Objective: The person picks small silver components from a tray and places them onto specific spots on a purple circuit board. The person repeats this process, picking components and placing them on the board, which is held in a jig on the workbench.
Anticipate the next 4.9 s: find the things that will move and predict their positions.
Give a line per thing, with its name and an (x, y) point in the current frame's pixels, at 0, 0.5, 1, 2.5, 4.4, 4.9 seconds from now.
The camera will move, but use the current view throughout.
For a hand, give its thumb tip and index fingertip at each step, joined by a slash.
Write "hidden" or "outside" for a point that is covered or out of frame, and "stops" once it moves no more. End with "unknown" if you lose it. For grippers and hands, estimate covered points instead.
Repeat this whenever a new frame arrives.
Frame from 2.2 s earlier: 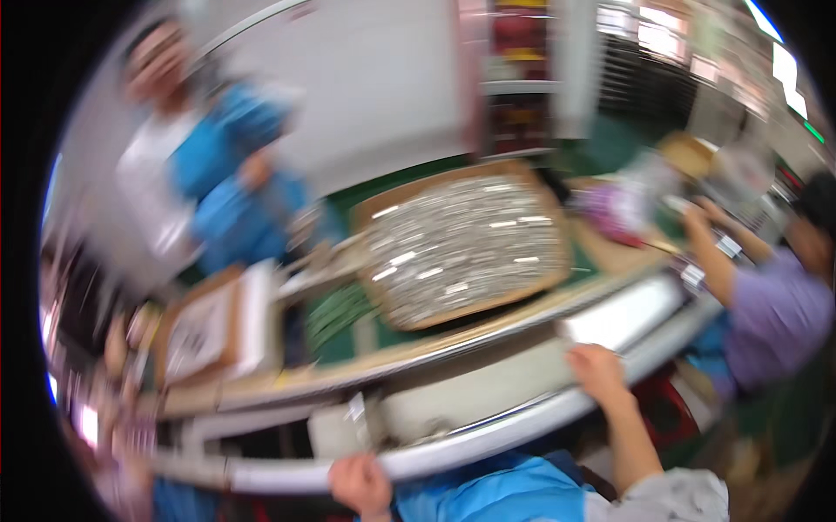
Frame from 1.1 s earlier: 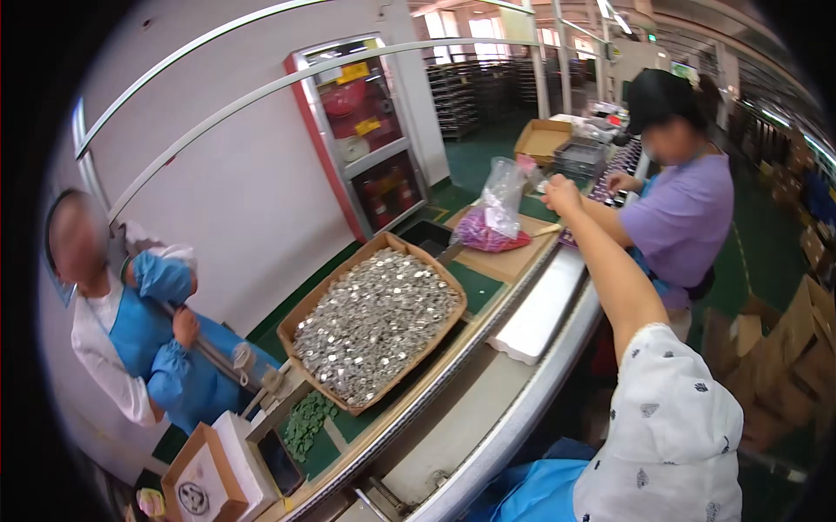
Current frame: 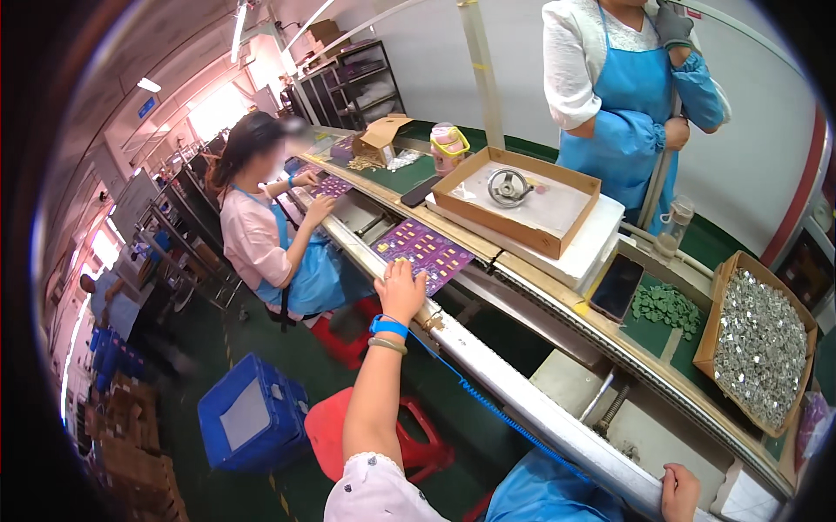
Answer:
purple circuit board: (423, 254) (440, 263) (473, 292) (677, 451) stops
small silver terminal: hidden hidden hidden (745, 360) (661, 404) (664, 404)
small silver terminal: hidden hidden hidden (740, 361) (684, 405) (685, 406)
left hand: (423, 274)/(407, 263) (434, 280)/(420, 267) (461, 315)/(458, 294) (737, 365)/(738, 359) (649, 407)/(660, 397) (677, 392)/(685, 384)
right hand: (669, 472)/(668, 465) (672, 474)/(669, 472) (669, 475)/(667, 471) (738, 365)/(741, 361) (687, 407)/(691, 393) (737, 378)/(742, 372)

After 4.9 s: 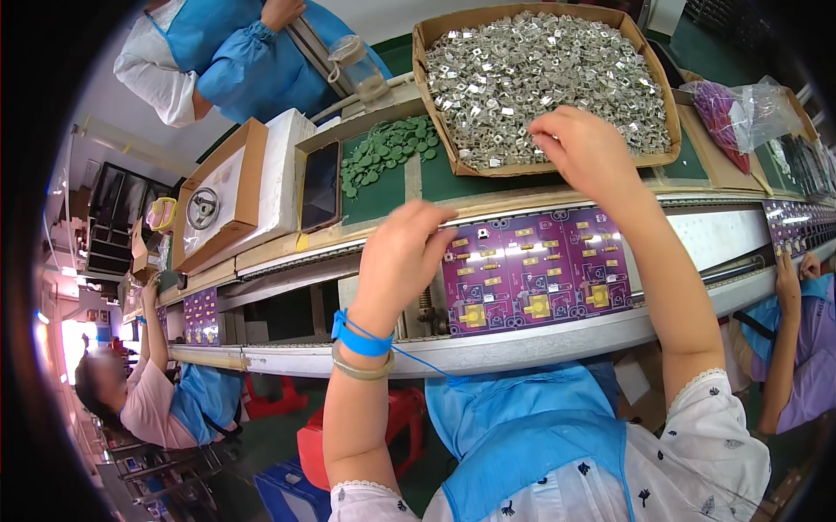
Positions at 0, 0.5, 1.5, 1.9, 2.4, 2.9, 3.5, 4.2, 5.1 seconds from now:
small silver terminal: hidden (536, 121) (554, 190) (540, 226) (540, 226) (546, 223) stops
small silver terminal: hidden hidden hidden (527, 138) (514, 118) (507, 243) (513, 245) stops
left hand: (452, 232)/(453, 214) (516, 140)/(513, 129) (515, 145)/(514, 138) (518, 143)/(521, 140) (515, 126)/(512, 114) (499, 249)/(504, 233) (502, 251)/(509, 239) (507, 233)/(513, 214) (522, 137)/(519, 125)
right hand: (534, 145)/(537, 132) (544, 127)/(542, 117) (557, 201)/(543, 184) (546, 230)/(542, 221) (545, 232)/(541, 222) (568, 179)/(566, 170) (575, 175)/(572, 166) (575, 147)/(574, 140) (582, 155)/(574, 143)

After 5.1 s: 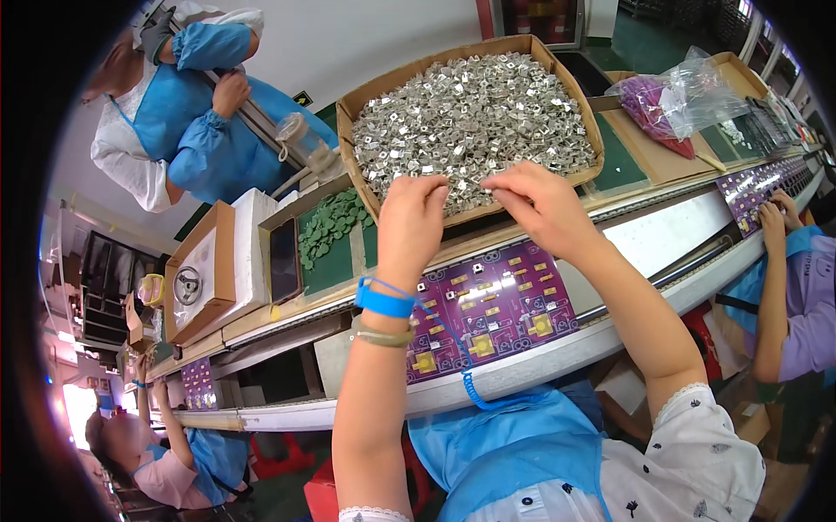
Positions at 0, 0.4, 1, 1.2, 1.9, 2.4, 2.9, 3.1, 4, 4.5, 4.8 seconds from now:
small silver terminal: (487, 187) (533, 235) (531, 250) stops
small silver terminal: (447, 184) (483, 249) (502, 275) (506, 276) stops
green disc capacitor: hidden hidden hidden hidden hidden hidden hidden hidden hidden (406, 295) (418, 330)
left hand: (445, 190)/(442, 179) (482, 257)/(480, 242) (498, 281)/(496, 268) (504, 282)/(501, 271) (480, 240)/(476, 234) (499, 184)/(493, 172) (445, 178)/(438, 168) (346, 198)/(341, 194) (342, 215)/(341, 214) (363, 329)/(363, 310) (445, 384)/(443, 375)
right hand: (499, 196)/(492, 185) (539, 241)/(532, 231) (540, 254)/(533, 243) (542, 237)/(537, 229) (546, 237)/(548, 235) (522, 169)/(518, 159) (511, 169)/(507, 158) (484, 181)/(480, 174) (367, 240)/(367, 230) (413, 302)/(405, 293) (429, 333)/(422, 325)

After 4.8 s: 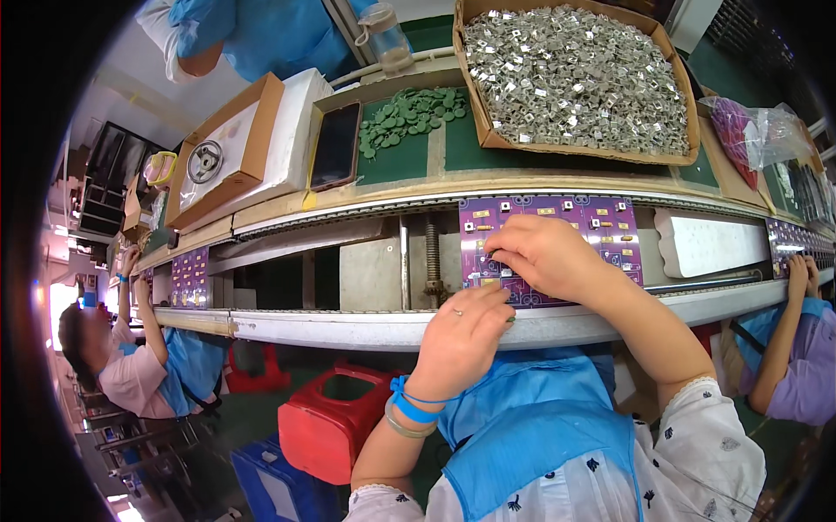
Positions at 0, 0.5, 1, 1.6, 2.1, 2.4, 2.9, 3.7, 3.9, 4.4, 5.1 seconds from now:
green disc capacitor: (490, 253) (509, 254) (521, 268) stops
green disc capacitor: hidden hidden hidden hidden hidden hidden hidden (540, 336) (561, 336) (568, 259) (582, 264)
left hand: (502, 320)/(507, 310) (506, 323)/(510, 315) (516, 324)/(520, 318) (520, 331)/(522, 316) (520, 329)/(522, 315) (519, 328)/(521, 314) (517, 329)/(521, 314) (535, 345)/(531, 318) (552, 346)/(546, 321) (573, 334)/(570, 301) (587, 341)/(583, 300)
right hand: (499, 260)/(492, 250) (520, 258)/(516, 248) (533, 273)/(527, 265) (525, 272)/(521, 262) (526, 272)/(521, 262) (526, 274)/(520, 264) (523, 275)/(518, 263) (547, 344)/(542, 324) (567, 347)/(562, 329) (577, 264)/(573, 251) (590, 269)/(588, 259)

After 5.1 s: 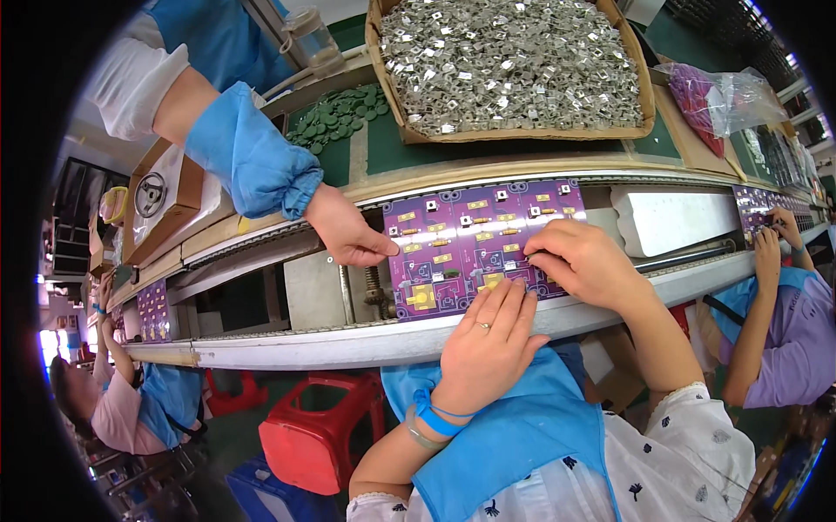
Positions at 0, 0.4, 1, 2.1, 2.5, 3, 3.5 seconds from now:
right hand: (537, 262)/(533, 251) (534, 260)/(529, 251) (530, 263)/(526, 251) (523, 265)/(517, 253) (523, 265)/(518, 253) (520, 259)/(518, 248) (368, 138)/(365, 135)

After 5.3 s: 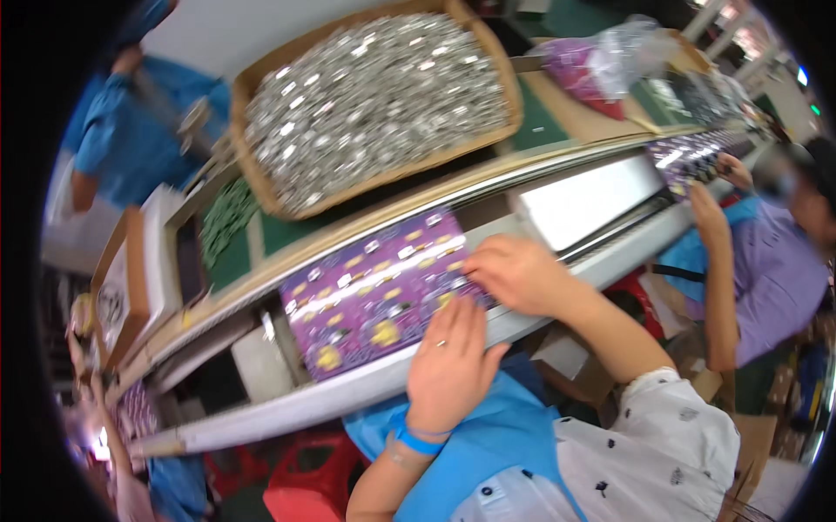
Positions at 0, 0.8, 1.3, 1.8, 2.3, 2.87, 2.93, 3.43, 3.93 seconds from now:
right hand: (477, 278)/(469, 267) (476, 275)/(469, 267) (478, 275)/(473, 267) (500, 274)/(496, 260) (532, 299)/(527, 291) (532, 299)/(527, 292) (532, 299)/(528, 291) (532, 291)/(526, 285) (486, 275)/(477, 267)

